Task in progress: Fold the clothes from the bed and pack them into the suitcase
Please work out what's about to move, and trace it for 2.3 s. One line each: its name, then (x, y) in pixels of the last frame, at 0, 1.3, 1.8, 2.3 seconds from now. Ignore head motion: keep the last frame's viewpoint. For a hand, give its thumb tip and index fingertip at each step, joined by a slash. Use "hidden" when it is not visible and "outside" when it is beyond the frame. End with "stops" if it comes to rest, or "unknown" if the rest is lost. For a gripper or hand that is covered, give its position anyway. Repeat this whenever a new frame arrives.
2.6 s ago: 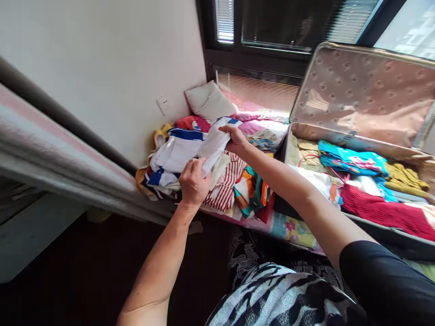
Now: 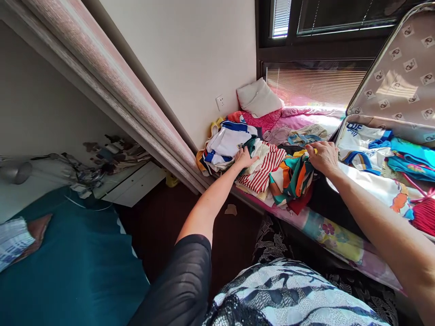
dark teal garment: (250, 145) (242, 156) stops

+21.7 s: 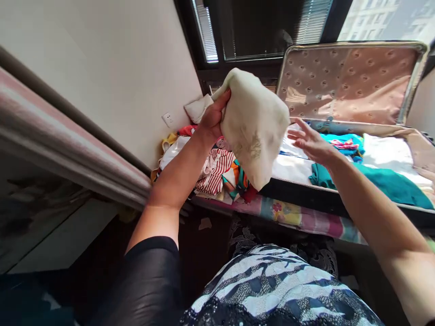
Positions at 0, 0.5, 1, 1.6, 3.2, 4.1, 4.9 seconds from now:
cream floral top: (253, 125) (328, 101) (325, 152) (328, 161) (284, 184) (286, 186) (288, 191)
right hand: (291, 142)/(285, 121) (351, 69)/(346, 61) (327, 169)/(323, 165) (326, 194)/(328, 190) (293, 219)/(284, 219) (291, 184)/(283, 179) (312, 164)/(312, 160)

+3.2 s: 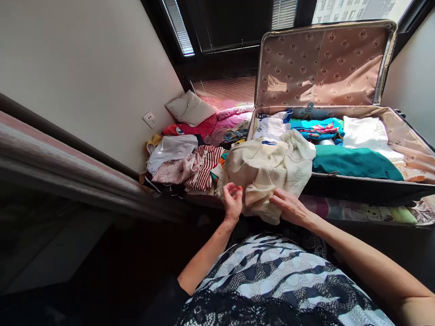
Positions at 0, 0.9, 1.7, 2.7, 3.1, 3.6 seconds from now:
cream floral top: (265, 172) (266, 174) (266, 179) outside outside outside
left hand: (240, 187)/(233, 186) (249, 190)/(249, 189) (245, 206)/(239, 205) unknown
right hand: (279, 205)/(271, 205) (273, 172)/(267, 168) (293, 151)/(293, 147) outside unknown

